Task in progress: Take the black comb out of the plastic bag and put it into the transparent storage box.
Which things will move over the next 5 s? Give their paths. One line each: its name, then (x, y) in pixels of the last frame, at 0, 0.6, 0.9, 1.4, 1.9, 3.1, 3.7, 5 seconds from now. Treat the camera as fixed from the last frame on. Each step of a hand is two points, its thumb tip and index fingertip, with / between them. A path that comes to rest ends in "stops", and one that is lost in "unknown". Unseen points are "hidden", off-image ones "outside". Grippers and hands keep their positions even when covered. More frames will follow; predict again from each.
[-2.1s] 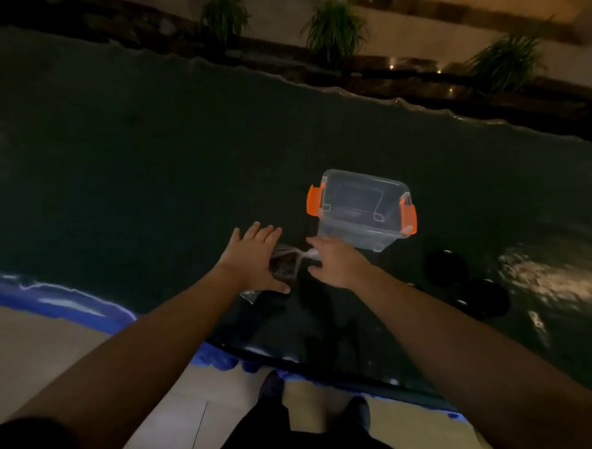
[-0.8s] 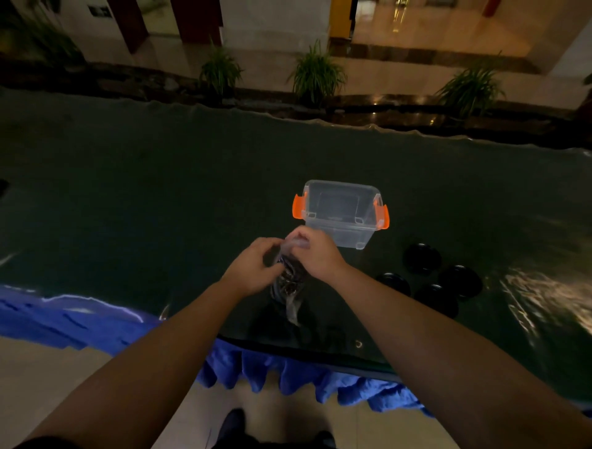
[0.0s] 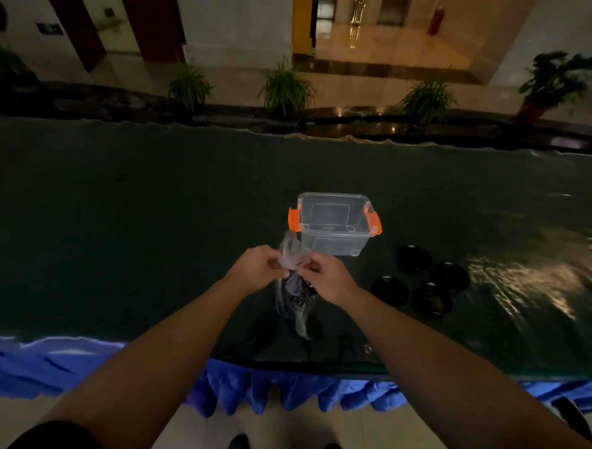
clear plastic bag: (295, 286) (296, 283) (291, 288) (298, 292) (300, 298) (301, 282) (316, 291) (286, 301)
black ribbed comb: (296, 286) (298, 280) (294, 289) (301, 298) (302, 299) (300, 292) (307, 281) (284, 306)
black ribbed comb: hidden hidden hidden hidden hidden hidden (291, 283) (264, 295)
left hand: (288, 276)/(286, 269) (282, 251)/(277, 255) (280, 252)/(277, 237) (280, 265)/(270, 264) (278, 266)/(277, 257) (310, 327)/(282, 267) (305, 309)/(300, 259) (270, 316)/(262, 266)
right hand: (301, 272)/(300, 271) (319, 254)/(324, 250) (288, 267)/(282, 253) (308, 271)/(313, 270) (287, 261)/(288, 261) (312, 280)/(300, 268) (313, 294)/(296, 260) (300, 313)/(280, 285)

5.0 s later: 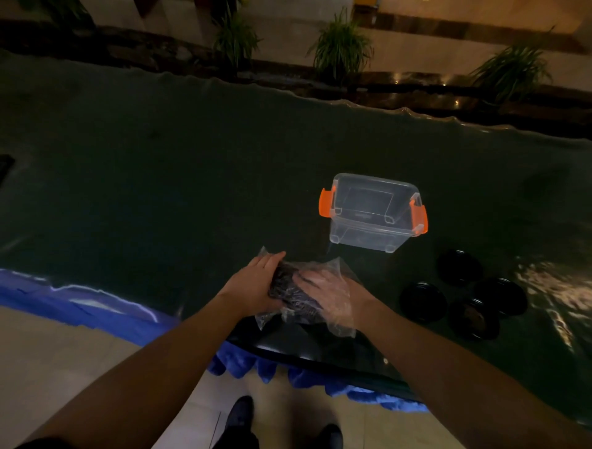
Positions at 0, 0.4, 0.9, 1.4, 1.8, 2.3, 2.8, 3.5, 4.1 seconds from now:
clear plastic bag: (303, 293) (306, 296) (310, 297) (312, 298) (316, 294) (327, 282) (307, 250) (301, 246) (298, 243)
black ribbed comb: (301, 297) (305, 299) (309, 301) (312, 307) (336, 308) (395, 249) (363, 196) (343, 212) (344, 211)
black ribbed comb: (280, 282) (284, 285) (284, 283) (286, 284) (293, 280) (296, 264) (276, 228) (267, 224) (264, 221)
left hand: (284, 307)/(283, 251) (282, 306)/(290, 265) (283, 303)/(290, 263) (286, 305)/(290, 263) (295, 306)/(295, 260) (303, 281)/(301, 252) (279, 232)/(279, 209) (274, 228)/(268, 208) (276, 234)/(260, 200)
right hand: (317, 307)/(300, 274) (311, 306)/(299, 266) (315, 304)/(303, 276) (323, 312)/(301, 284) (365, 311)/(334, 283) (413, 260)/(384, 224) (385, 209)/(350, 185) (359, 221)/(341, 199) (360, 196)/(354, 185)

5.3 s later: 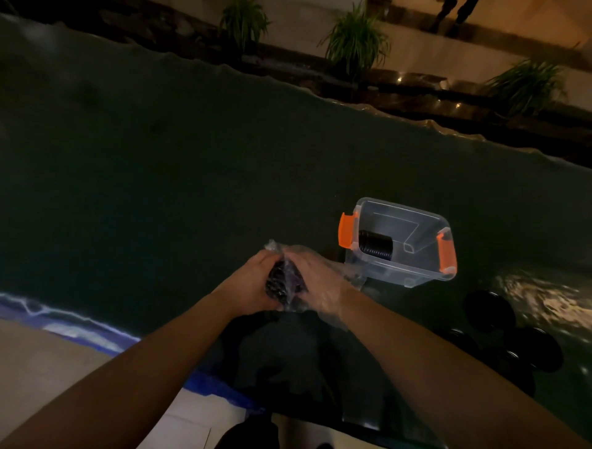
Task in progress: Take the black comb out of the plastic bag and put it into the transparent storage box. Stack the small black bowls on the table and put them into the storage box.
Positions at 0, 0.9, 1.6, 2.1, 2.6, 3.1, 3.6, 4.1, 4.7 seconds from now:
clear plastic bag: (303, 280) (308, 285) (301, 285) (288, 279) stops
black ribbed comb: (284, 281) (395, 296) (424, 246) (408, 252) (395, 252) (402, 253) stops
left hand: (283, 311)/(282, 257) (291, 281)/(264, 235) (381, 276)/(346, 237) (398, 271)/(366, 234) (394, 271)/(366, 240) (395, 276)/(368, 236) (426, 287)/(418, 231) (495, 369)/(493, 304) (476, 381)/(471, 323)
right hand: (289, 293)/(284, 251) (414, 315)/(389, 272) (432, 253)/(413, 242) (417, 252)/(403, 243) (409, 251)/(390, 238) (433, 263)/(398, 235) (477, 276)/(478, 230) (537, 387)/(551, 327) (516, 402)/(503, 342)

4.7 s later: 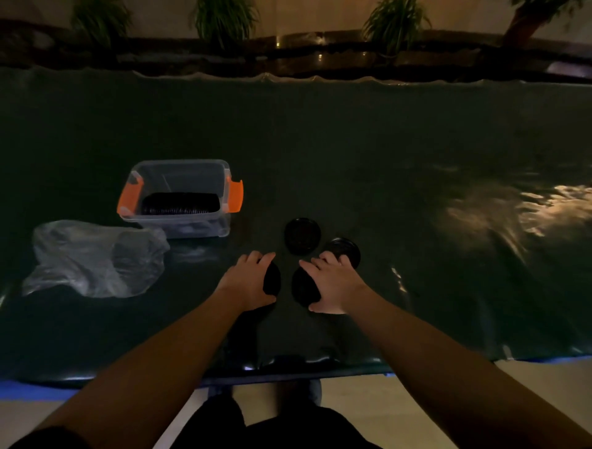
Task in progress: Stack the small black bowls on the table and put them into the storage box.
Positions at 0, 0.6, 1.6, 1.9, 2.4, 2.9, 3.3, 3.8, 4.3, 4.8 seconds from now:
small black bowl: (302, 235) (307, 233) (302, 241) (290, 238) (287, 241) (275, 246) (285, 242) (293, 231) (250, 169) (198, 176)
small black bowl: (339, 253) (335, 263) (333, 256) (314, 229) (308, 219) (284, 240) (288, 240) (295, 230) (254, 169) (205, 175)
small black bowl: (265, 280) (305, 228) (303, 237) (290, 234) (286, 237) (274, 242) (284, 239) (292, 228) (246, 166) (194, 173)
small black bowl: (312, 286) (335, 258) (333, 250) (314, 224) (305, 213) (283, 234) (288, 235) (293, 227) (248, 165) (196, 170)
left hand: (273, 301)/(272, 252) (308, 250)/(304, 206) (307, 264)/(300, 213) (294, 262)/(284, 209) (288, 263)/(276, 215) (274, 266)/(263, 221) (276, 264)/(273, 223) (278, 245)/(278, 226) (216, 207)/(213, 182) (205, 211)/(208, 194)
right hand: (310, 309)/(303, 260) (324, 279)/(336, 235) (326, 269)/(337, 225) (306, 247)/(313, 206) (296, 239)/(304, 198) (280, 255)/(285, 214) (279, 259)/(290, 226) (284, 244)/(291, 227) (239, 189)/(241, 164) (179, 188)/(190, 170)

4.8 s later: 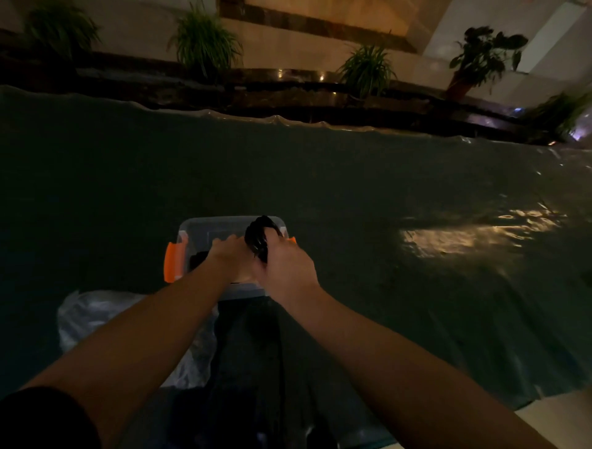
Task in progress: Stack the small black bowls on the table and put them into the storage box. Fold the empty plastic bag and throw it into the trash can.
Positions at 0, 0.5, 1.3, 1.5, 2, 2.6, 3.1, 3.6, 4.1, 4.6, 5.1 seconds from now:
clear plastic bag: (120, 324) (120, 324) (120, 324) (120, 324) (120, 324) (154, 328) (155, 346) (165, 351) (157, 349) (90, 289) (74, 270)
small black bowl: (262, 238) (248, 251) (246, 258) (252, 257) hidden hidden hidden hidden hidden hidden hidden
small black bowl: (265, 236) (251, 250) (249, 258) (257, 256) hidden hidden hidden hidden hidden hidden hidden
small black bowl: (264, 237) (249, 250) (248, 258) (254, 257) hidden hidden hidden hidden hidden hidden hidden
small black bowl: (267, 235) (252, 250) (251, 257) (260, 256) hidden hidden hidden hidden hidden hidden hidden
left hand: (261, 273)/(256, 251) (254, 266)/(249, 252) (260, 282)/(253, 249) (262, 274)/(251, 234) (142, 282)/(126, 243) (124, 361)/(111, 296) (137, 388)/(118, 310) (134, 321)/(128, 293) (134, 311)/(132, 311) outside outside
right hand: (254, 256)/(262, 234) (248, 251)/(267, 235) (252, 274)/(248, 261) (256, 271)/(262, 247) (200, 272)/(222, 210) (70, 354)/(93, 299) (137, 343)/(161, 303) (199, 339)/(221, 305) (211, 342)/(220, 309) (184, 319)/(196, 299) (127, 257)/(119, 214)

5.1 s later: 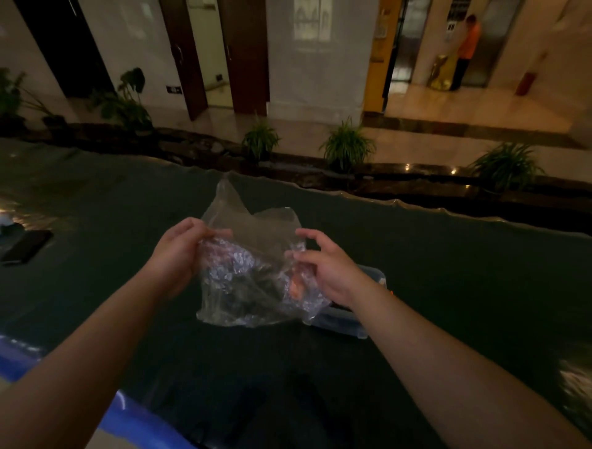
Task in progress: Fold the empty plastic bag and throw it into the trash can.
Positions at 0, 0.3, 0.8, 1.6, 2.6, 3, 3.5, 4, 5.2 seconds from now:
clear plastic bag: (257, 264) (280, 262) (366, 285) (398, 243) (375, 287) (364, 258) (363, 254) (397, 292) outside
left hand: (212, 231)/(210, 231) (243, 233)/(248, 215) (315, 256)/(311, 262) (390, 238)/(389, 235) (365, 265)/(360, 244) (363, 257)/(361, 252) (344, 247)/(352, 242) (385, 288)/(378, 274) outside
right hand: (292, 256)/(294, 234) (329, 268)/(324, 243) (419, 242)/(410, 254) (446, 218)/(410, 230) (391, 266)/(386, 246) (397, 226)/(382, 233) (378, 260)/(369, 248) (416, 279)/(416, 285) outside

